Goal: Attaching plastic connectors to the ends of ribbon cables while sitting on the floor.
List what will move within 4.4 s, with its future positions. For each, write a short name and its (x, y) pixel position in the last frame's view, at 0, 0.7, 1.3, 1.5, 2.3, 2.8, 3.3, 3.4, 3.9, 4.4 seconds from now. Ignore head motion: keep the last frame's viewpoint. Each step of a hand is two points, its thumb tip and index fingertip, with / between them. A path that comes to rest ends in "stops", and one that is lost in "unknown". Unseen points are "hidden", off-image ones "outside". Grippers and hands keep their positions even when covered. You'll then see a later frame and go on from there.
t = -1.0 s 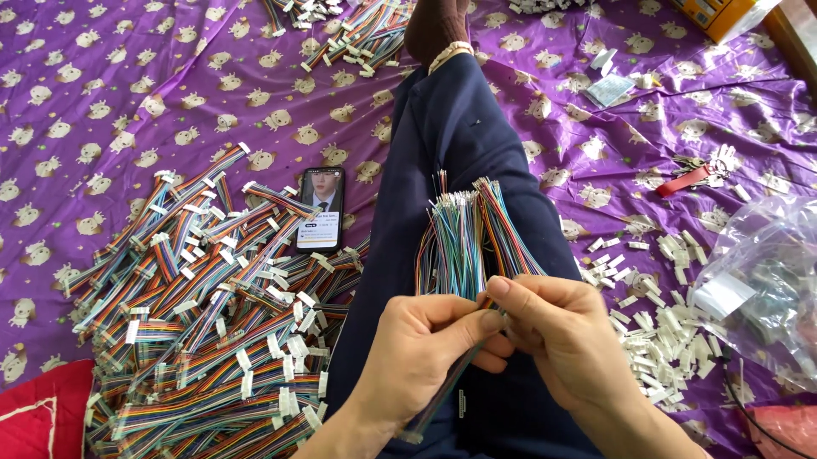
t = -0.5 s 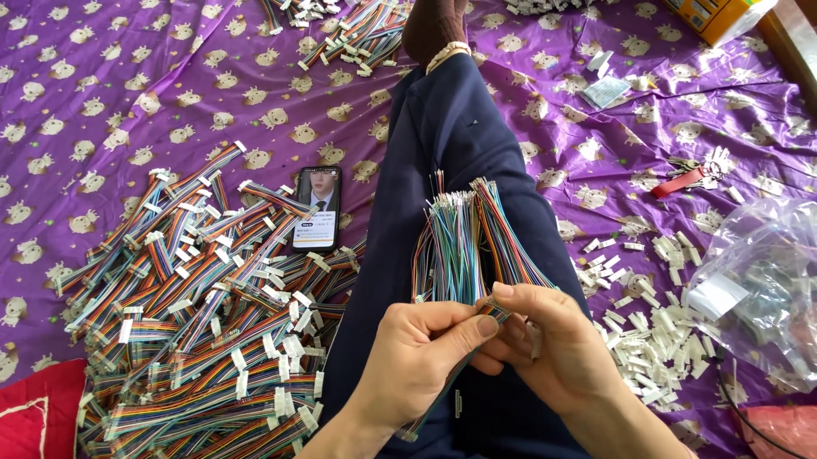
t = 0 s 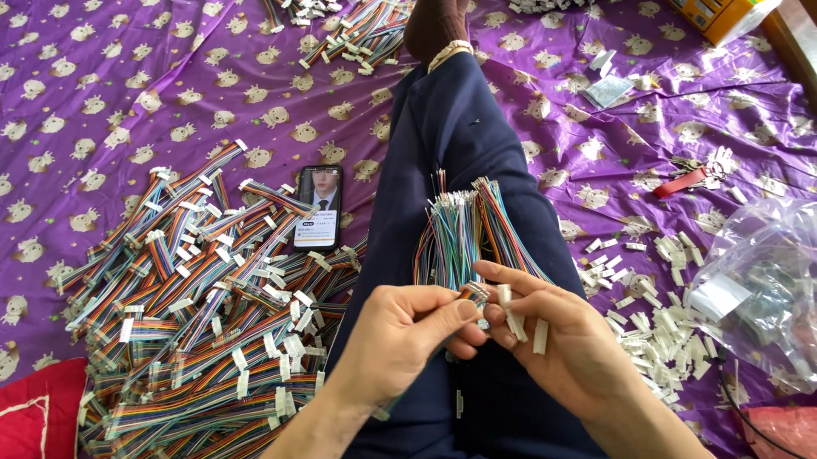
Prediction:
rainbow ribbon cable: (428, 342) (434, 331) (411, 363) (410, 374) (412, 358) (390, 351) (389, 322) stops
white plastic connector: (504, 293) (499, 299) (495, 304) (492, 290) (485, 299) (480, 304) (476, 280) stops
handful of white plastic connectors: (527, 331) (535, 354) (520, 335) (522, 341) (536, 338) (544, 336) (542, 312) stops
left hand: (468, 310)/(481, 322) (463, 318)/(473, 326) (459, 318)/(468, 332) (463, 334)/(468, 348) (465, 328)/(473, 342) (460, 327)/(462, 345) (459, 302)/(460, 318) (457, 302)/(459, 318) (457, 303)/(455, 318) (454, 309)/(454, 322)
right hand: (519, 301)/(479, 268) (496, 312)/(477, 316) (513, 307)/(469, 281) (498, 305)/(468, 280) (489, 324)/(469, 313) (499, 315)/(480, 307) (497, 290)/(476, 285) (494, 289)/(475, 284) stops

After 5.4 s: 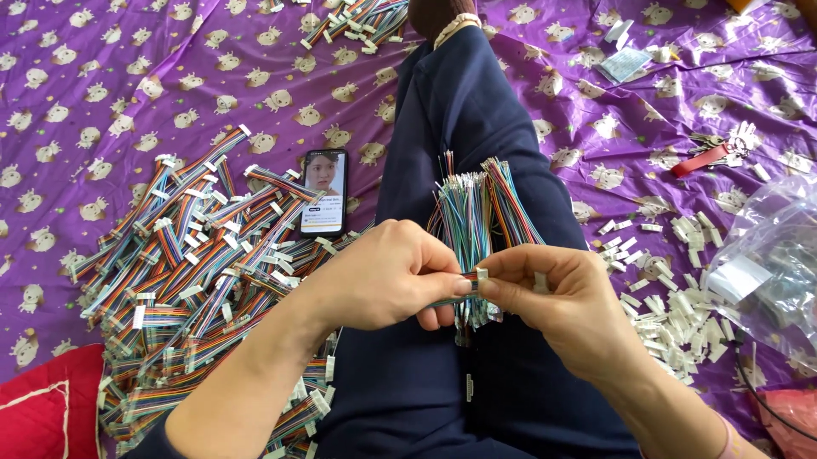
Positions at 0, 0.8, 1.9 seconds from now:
rainbow ribbon cable: (415, 300) (435, 279) (285, 333)
white plastic connector: (483, 275) (484, 265) (341, 359)
left hand: (461, 292)/(449, 316) (460, 293)/(451, 312) (548, 288)/(565, 285)
right hand: (483, 290)/(478, 282) (493, 277)/(482, 268) (535, 312)/(523, 321)

